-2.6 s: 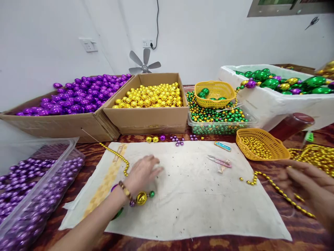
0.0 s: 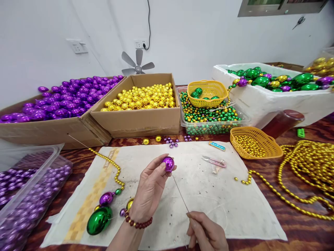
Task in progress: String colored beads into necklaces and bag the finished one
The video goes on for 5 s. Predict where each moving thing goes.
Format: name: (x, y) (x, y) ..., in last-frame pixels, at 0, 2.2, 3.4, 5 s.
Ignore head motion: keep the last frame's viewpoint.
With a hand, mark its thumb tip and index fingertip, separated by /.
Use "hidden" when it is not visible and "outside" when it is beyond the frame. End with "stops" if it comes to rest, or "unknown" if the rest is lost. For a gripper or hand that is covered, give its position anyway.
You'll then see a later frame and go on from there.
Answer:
long beading needle: (181, 194) (177, 187) (193, 172) (187, 175)
large purple bead: (168, 164) (175, 182) (195, 186) (192, 193)
left hand: (166, 163)/(167, 155) (174, 183)/(174, 172) (175, 147)/(175, 142) (189, 178)/(195, 179)
right hand: (192, 220)/(186, 219) (185, 211)/(179, 215) (197, 199)/(193, 200) (195, 202)/(192, 207)

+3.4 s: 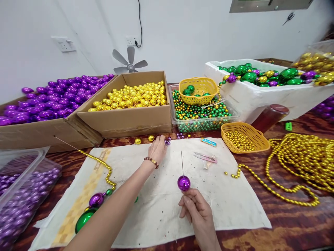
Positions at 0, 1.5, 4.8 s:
long beading needle: (183, 169) (176, 173) hidden
large purple bead: (184, 183) (179, 190) (148, 191)
left hand: (167, 145)/(167, 141) (176, 176)/(183, 176) (188, 122)/(193, 121)
right hand: (186, 196)/(182, 196) (183, 199)/(180, 203) unknown

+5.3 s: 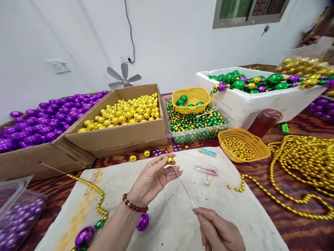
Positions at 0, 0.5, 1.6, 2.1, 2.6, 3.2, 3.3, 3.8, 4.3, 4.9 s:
long beading needle: hidden (179, 192) hidden hidden hidden (202, 181) (204, 178) (204, 178) (180, 197) (164, 219)
small gold bead: (170, 160) (183, 203) hidden hidden hidden hidden hidden hidden (189, 210) (189, 210)
large green bead: hidden hidden hidden (185, 98) (182, 167) (184, 215) (183, 212) (179, 211) (159, 199) (142, 181)
left hand: (168, 159)/(174, 156) (169, 175)/(173, 177) (188, 100)/(184, 101) (191, 93)/(184, 93) (180, 151)/(186, 154) (177, 216)/(174, 197) (182, 226)/(177, 203) (178, 222)/(176, 200) (157, 208)/(156, 188) (133, 185)/(137, 169)

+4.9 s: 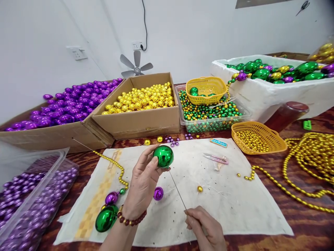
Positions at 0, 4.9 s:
large green bead: (163, 156) (156, 181)
left hand: (156, 158)/(158, 146) (161, 188)/(149, 170)

